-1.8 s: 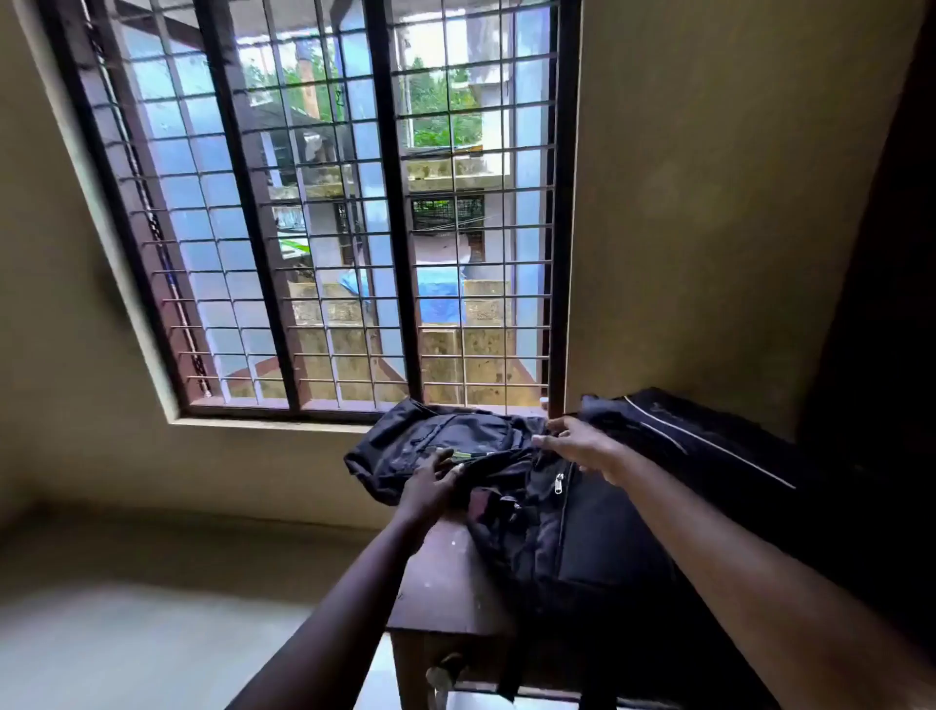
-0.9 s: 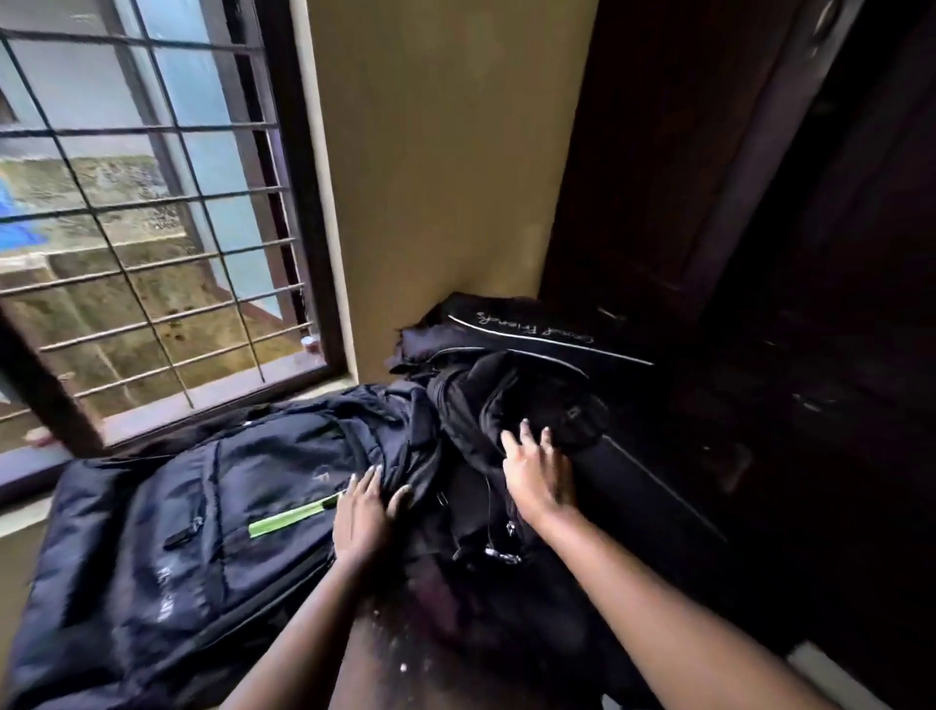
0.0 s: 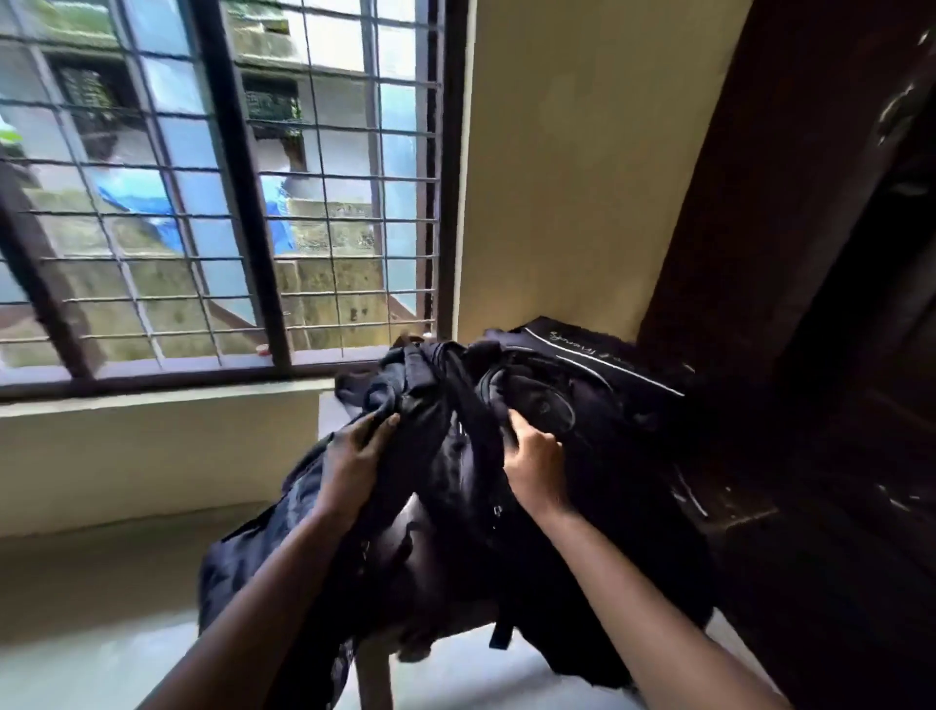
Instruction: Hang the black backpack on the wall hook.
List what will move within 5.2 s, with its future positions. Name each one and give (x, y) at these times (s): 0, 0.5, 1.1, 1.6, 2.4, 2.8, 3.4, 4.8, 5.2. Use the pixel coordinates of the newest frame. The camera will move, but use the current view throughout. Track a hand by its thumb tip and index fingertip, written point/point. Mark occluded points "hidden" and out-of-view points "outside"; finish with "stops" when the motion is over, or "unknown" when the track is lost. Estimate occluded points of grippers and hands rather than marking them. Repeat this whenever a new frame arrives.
black backpack with green zipper: (329, 520) (278, 605) (150, 607) (177, 580) outside outside outside outside outside
black RBK backpack: (585, 512) (500, 647) (392, 585) (398, 515) (154, 470) outside outside outside outside
left hand: (396, 419)/(398, 413) (248, 524)/(259, 504) (76, 513)/(93, 509) (141, 476)/(154, 479) outside outside outside outside outside
right hand: (502, 425)/(501, 403) (373, 512)/(352, 473) (315, 461)/(304, 436) (324, 430)/(321, 427) (57, 402)/(61, 389) outside outside outside outside

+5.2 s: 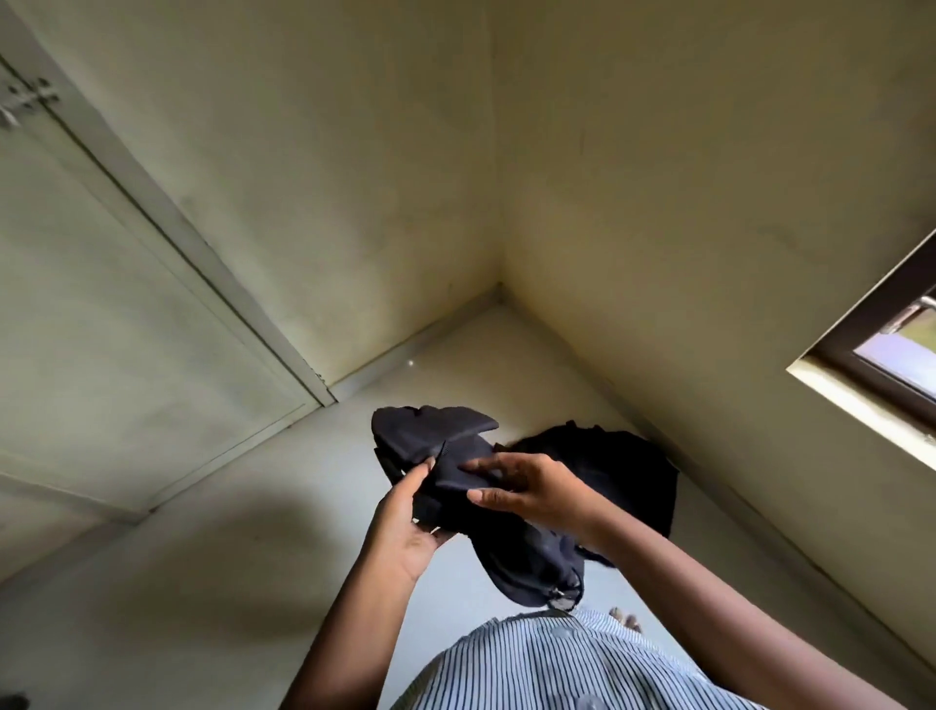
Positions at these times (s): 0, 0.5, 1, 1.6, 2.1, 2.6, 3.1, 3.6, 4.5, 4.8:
black backpack with green zipper: (483, 512) (486, 520) (448, 477) (425, 265) (337, 79) outside outside outside outside outside
left hand: (438, 459)/(447, 459) (451, 452)/(457, 442) (411, 377)/(409, 353) (392, 168)/(393, 167) outside outside outside outside outside outside
right hand: (462, 499)/(460, 467) (445, 438)/(473, 433) (410, 374)/(424, 367) (382, 151)/(400, 154) outside outside outside outside outside outside

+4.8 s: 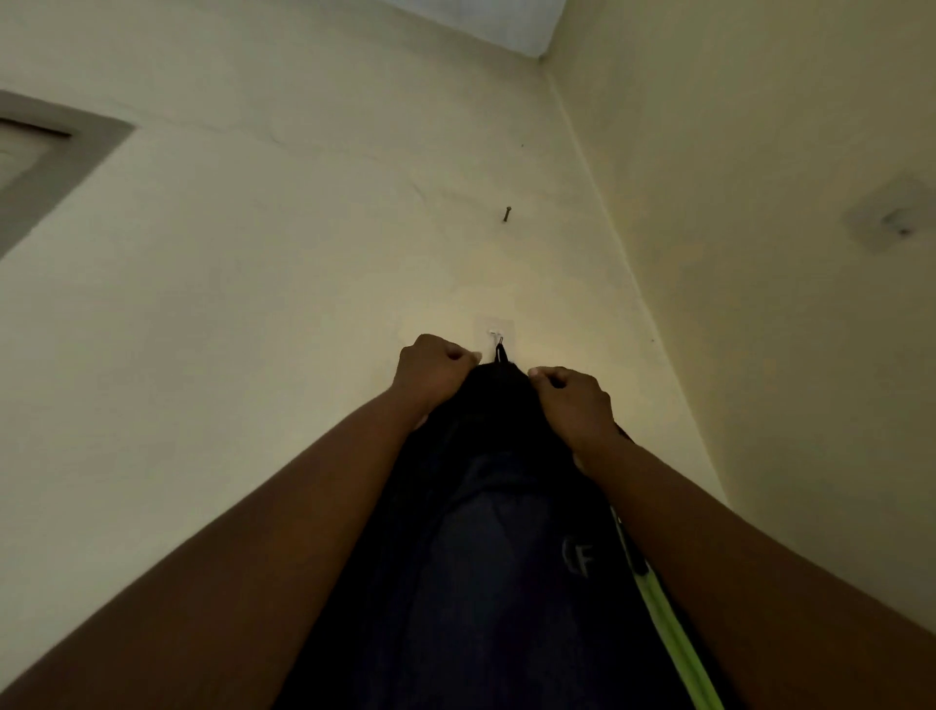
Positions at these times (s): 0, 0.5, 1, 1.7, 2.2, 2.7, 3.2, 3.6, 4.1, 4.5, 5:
black backpack with green zipper: (505, 564) outside outside outside outside outside outside outside outside stops
left hand: (479, 351)/(472, 356) (410, 504)/(419, 470) outside outside outside outside outside outside unknown
right hand: (538, 366)/(533, 368) (591, 522)/(580, 528) outside outside outside outside outside outside unknown

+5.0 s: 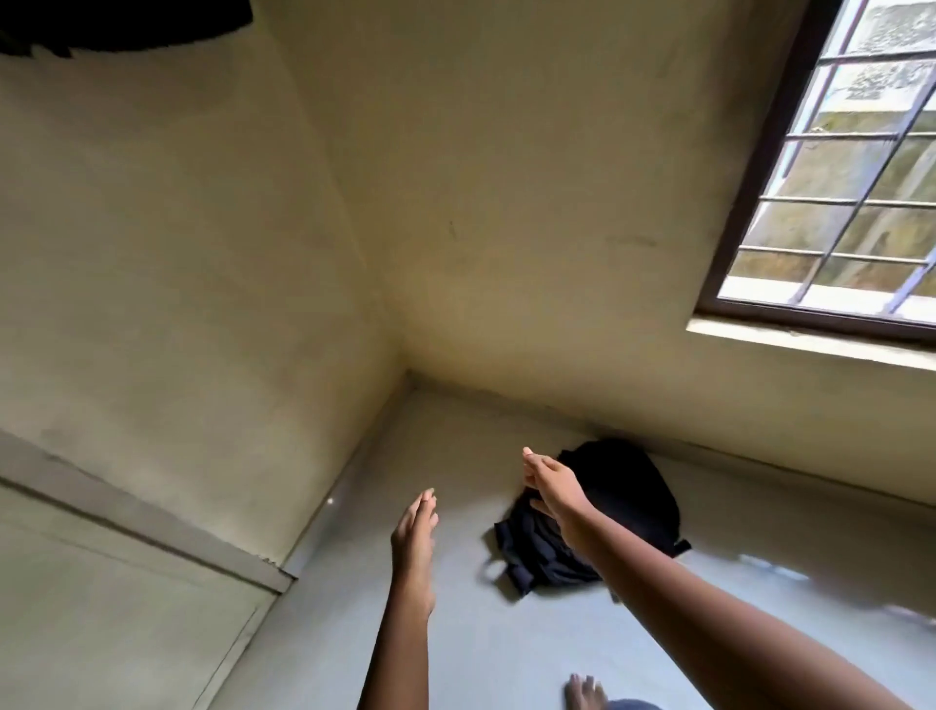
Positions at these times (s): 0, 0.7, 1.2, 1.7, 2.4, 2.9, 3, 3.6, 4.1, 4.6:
black RBK backpack: (600, 512) (600, 512) (577, 504) (503, 494) (479, 476) (492, 338) (495, 285) (567, 45) outside outside
left hand: (435, 502)/(440, 492) (497, 541)/(500, 543) (507, 547)/(503, 544) (481, 483)/(470, 493) (457, 424)/(448, 439) (470, 197)/(466, 202) (470, 140)/(465, 141) outside outside outside
right hand: (518, 451)/(511, 458) (539, 538)/(542, 536) (521, 525)/(528, 537) (504, 456)/(516, 454) (483, 417)/(474, 417) (489, 200)/(488, 195) (496, 136)/(494, 136) outside outside outside

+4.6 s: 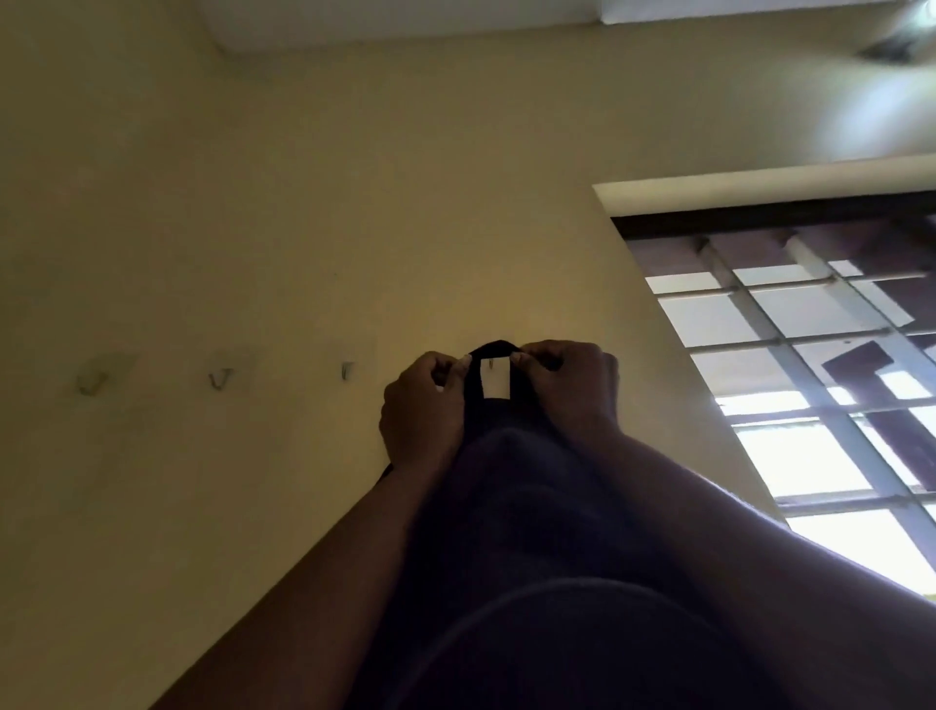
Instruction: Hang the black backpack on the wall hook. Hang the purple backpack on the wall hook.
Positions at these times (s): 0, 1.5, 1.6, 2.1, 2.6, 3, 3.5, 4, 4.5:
black RBK backpack: (548, 586) outside outside outside stops
left hand: (463, 347)/(458, 364) (455, 451)/(453, 450) (437, 626)/(440, 560) unknown
right hand: (523, 348)/(520, 346) (681, 449)/(616, 487) (913, 614)/(728, 614) unknown

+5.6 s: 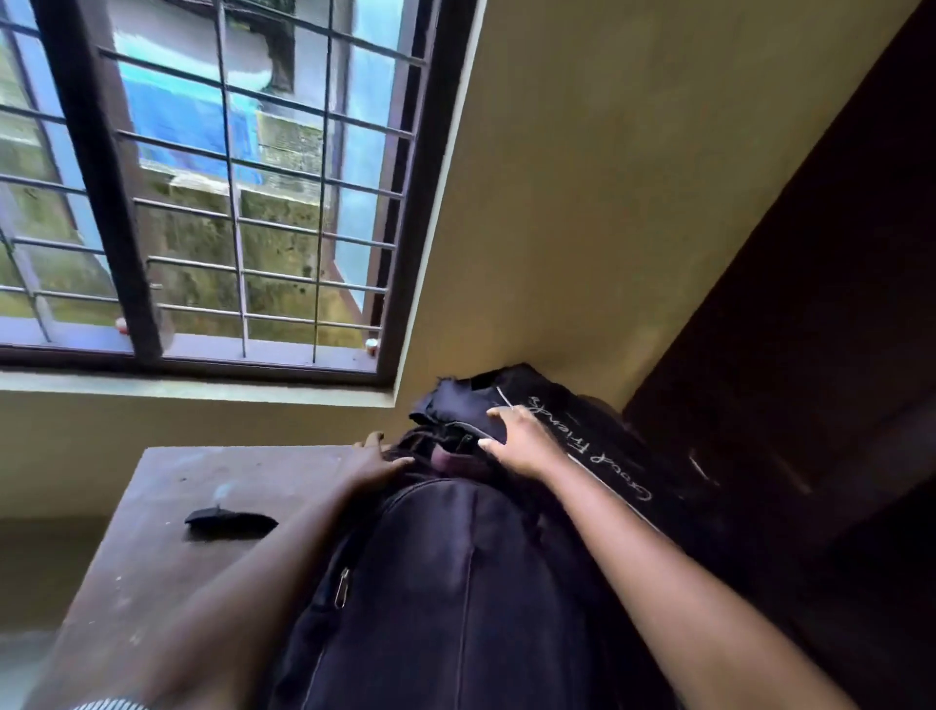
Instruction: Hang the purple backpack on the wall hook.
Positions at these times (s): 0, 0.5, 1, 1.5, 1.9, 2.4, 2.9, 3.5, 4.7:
purple backpack: (446, 586) (443, 574) (432, 602) outside hidden hidden hidden hidden hidden
black Good Friends backpack: (592, 461) (612, 480) (622, 496) (593, 658) outside hidden hidden hidden hidden
left hand: (414, 459)/(379, 439) (408, 485)/(409, 473) (385, 466)/(378, 456) (203, 698)/(216, 698) unknown
right hand: (479, 443)/(491, 414) (516, 426)/(516, 427) (528, 438)/(527, 428) (452, 567)/(445, 518) unknown

